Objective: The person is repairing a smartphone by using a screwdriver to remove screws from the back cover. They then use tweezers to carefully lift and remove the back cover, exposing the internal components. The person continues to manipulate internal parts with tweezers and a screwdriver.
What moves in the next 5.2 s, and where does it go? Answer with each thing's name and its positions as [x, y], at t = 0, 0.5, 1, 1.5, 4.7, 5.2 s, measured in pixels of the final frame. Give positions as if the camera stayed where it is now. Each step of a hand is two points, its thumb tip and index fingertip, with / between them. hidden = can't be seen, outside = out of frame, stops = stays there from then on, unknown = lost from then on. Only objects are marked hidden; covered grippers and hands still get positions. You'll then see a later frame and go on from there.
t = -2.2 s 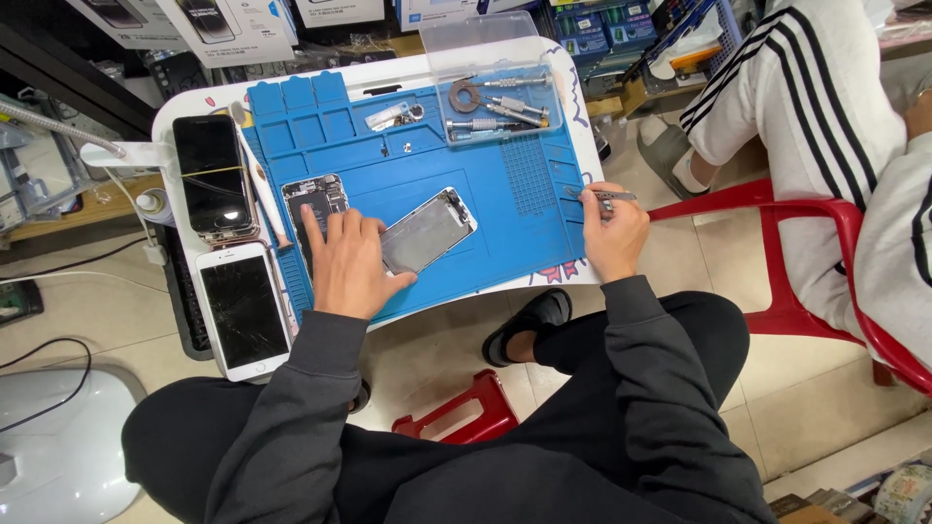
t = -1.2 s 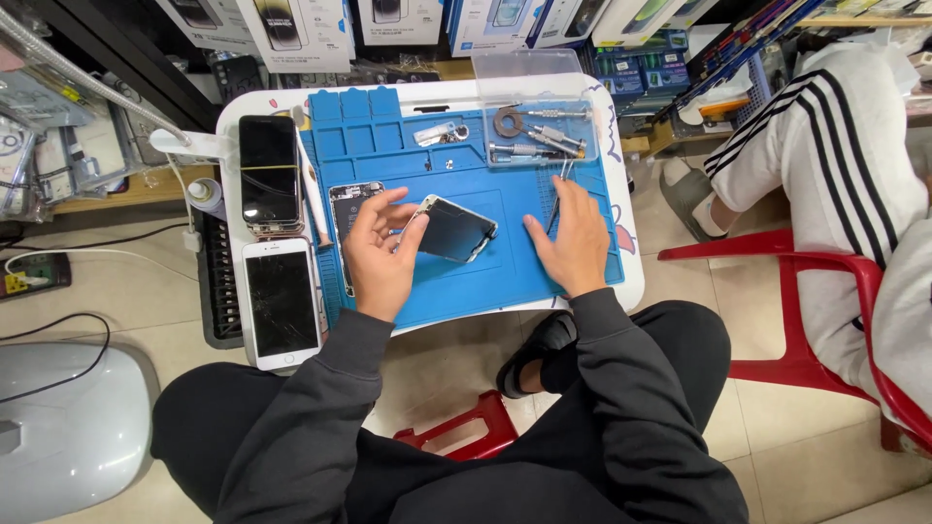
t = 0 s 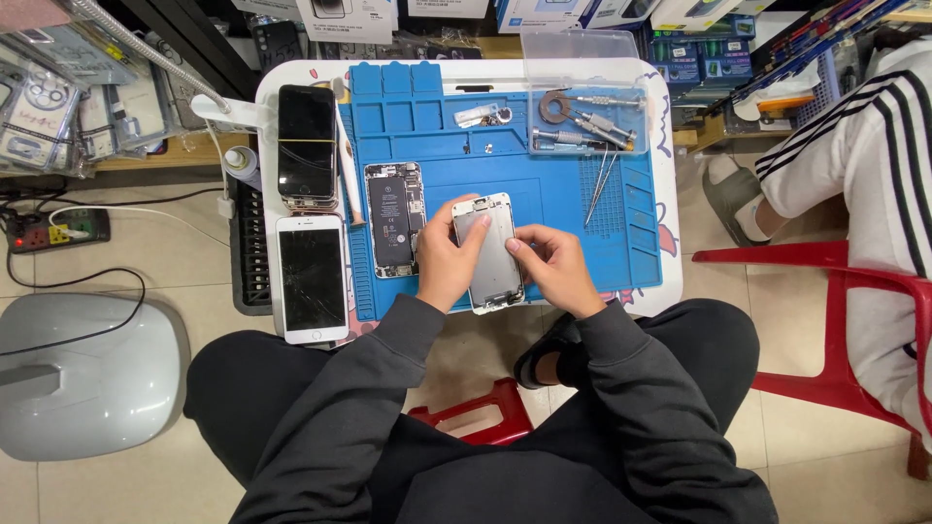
left hand: [485, 219]/[475, 197] [495, 241]/[481, 199] [497, 244]/[480, 210] [496, 249]/[480, 216] [510, 251]/[499, 216] [508, 254]/[498, 214]
right hand: [511, 242]/[504, 242] [521, 234]/[522, 235] [522, 236]/[526, 238] [519, 368]/[525, 370] unknown

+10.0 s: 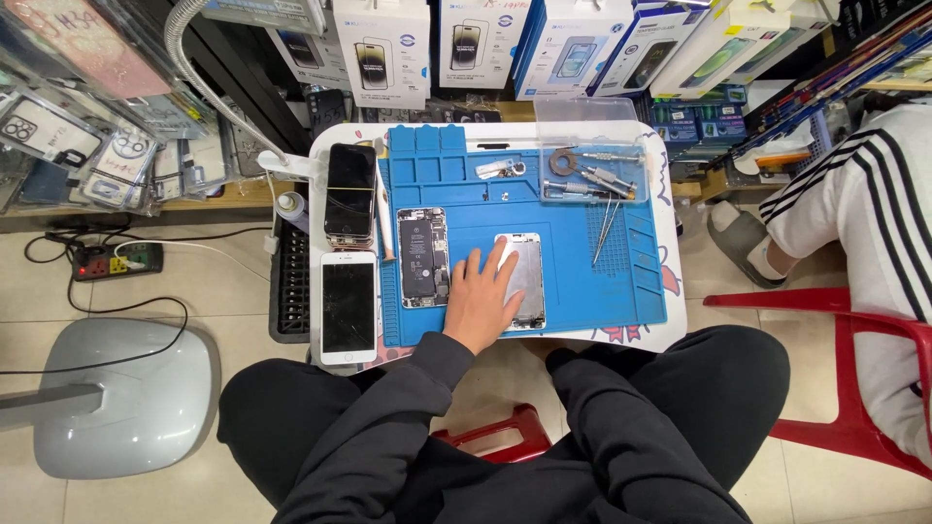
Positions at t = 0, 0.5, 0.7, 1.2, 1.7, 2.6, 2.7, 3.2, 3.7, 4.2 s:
silver precision screwdriver: [609, 179] [609, 179] [609, 179] [611, 176] [615, 171] [564, 209] [545, 218] [535, 222] stops
right hand: [485, 366]/[501, 362] [499, 405]/[512, 386] [563, 381]/[546, 376] [616, 173]/[618, 172] [613, 173]/[622, 167] [546, 214]/[549, 211] [533, 219]/[533, 220] [525, 229]/[524, 223] [524, 234]/[525, 226] [524, 227]/[526, 201]

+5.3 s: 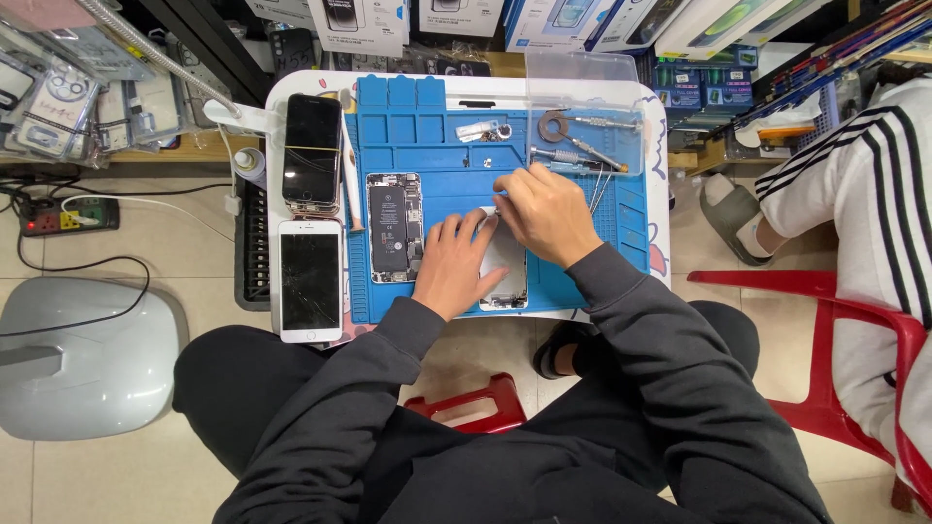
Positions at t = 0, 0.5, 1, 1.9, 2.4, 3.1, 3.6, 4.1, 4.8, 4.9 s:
metal tweezers: [599, 192] [599, 192] [599, 192] [599, 192] [599, 192] [599, 192] [599, 192] [599, 192] [580, 199] [582, 195]
silver precision screwdriver: [501, 199] [504, 202] [500, 204] [508, 204] [513, 202] [559, 165] [601, 136] [588, 147] [601, 146] [601, 146]
right hand: [504, 195]/[500, 190] [509, 196]/[506, 189] [505, 202]/[501, 194] [506, 207]/[504, 191] [513, 206]/[512, 193] [550, 162]/[563, 161] [600, 143]/[603, 131] [604, 157]/[596, 159] [575, 195]/[572, 189] [574, 192]/[572, 188]

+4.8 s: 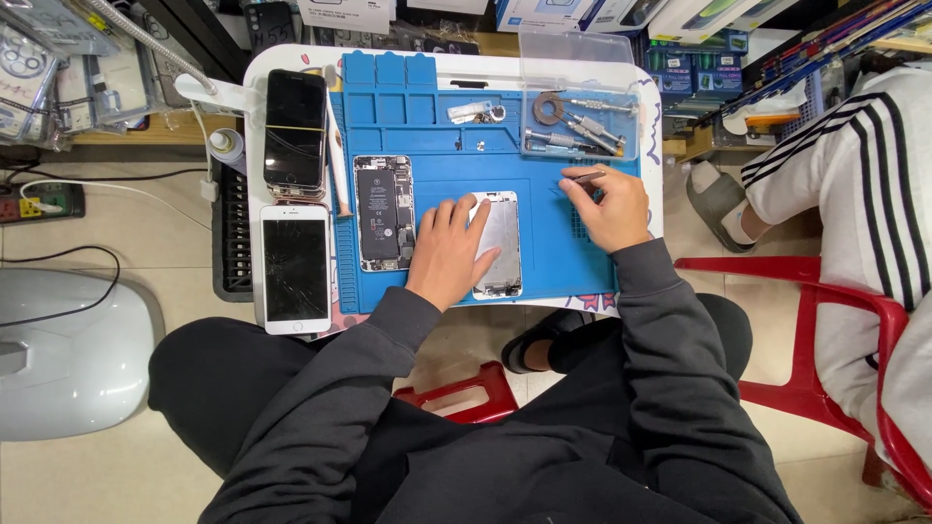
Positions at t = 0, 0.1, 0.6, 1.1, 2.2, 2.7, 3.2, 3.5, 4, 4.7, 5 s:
metal tweezers: [585, 179] [587, 173] [527, 179] [529, 180] [529, 183] [541, 181] [558, 177] [579, 166] [565, 186] [553, 192] [562, 192]
tiny metal phone bracket: hidden hidden [491, 195] [491, 195] [491, 197] [488, 212] [491, 216] [495, 208] stops
left hand: [498, 248]/[486, 207] [498, 248]/[486, 207] [499, 246]/[487, 206] [499, 248]/[488, 207] [500, 247]/[488, 206] [476, 217]/[481, 206] [479, 218]/[482, 216] [483, 214]/[486, 212] stops
right hand: [569, 179]/[565, 174] [567, 177]/[566, 172] [506, 192]/[503, 193] [505, 192]/[501, 196] [504, 191]/[500, 195] [504, 198]/[498, 209] [505, 198]/[501, 207] [523, 193]/[519, 196] [513, 215]/[513, 218] stops

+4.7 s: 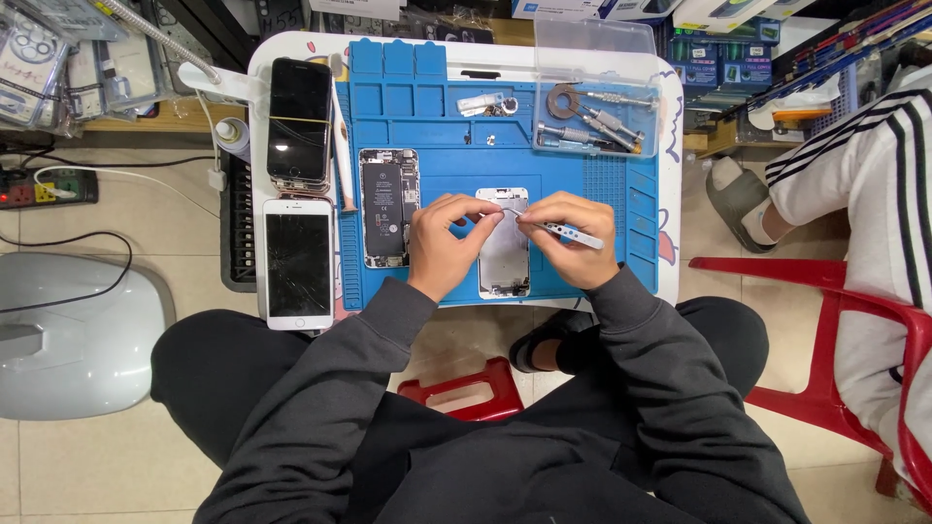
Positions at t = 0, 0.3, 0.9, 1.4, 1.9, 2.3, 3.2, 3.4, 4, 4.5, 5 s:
metal tweezers: [559, 229] [561, 227] [557, 230] [580, 226] [700, 221] [686, 228] [686, 227] [687, 226] [592, 225] [570, 220] [564, 217]
tiny metal phone bracket: [507, 208] [510, 206] [507, 210] [529, 219] [656, 207] [644, 220] [643, 218] [644, 216] hidden hidden hidden
left hand: [496, 213]/[500, 210] [496, 213]/[500, 209] [496, 214]/[499, 208] [506, 236]/[514, 216] [517, 283]/[523, 246] [527, 292]/[525, 245] [519, 283]/[523, 243] [519, 283]/[523, 243] [516, 283]/[515, 223] [509, 258]/[489, 196] [509, 262]/[493, 199]
right hand: [521, 218]/[520, 224] [523, 219]/[522, 223] [521, 220]/[521, 225] [544, 217]/[547, 216] [671, 210]/[673, 206] [663, 217]/[664, 216] [658, 220]/[660, 216] [666, 216]/[666, 213] [588, 209]/[576, 205] [580, 223]/[561, 211] [632, 132]/[629, 125]

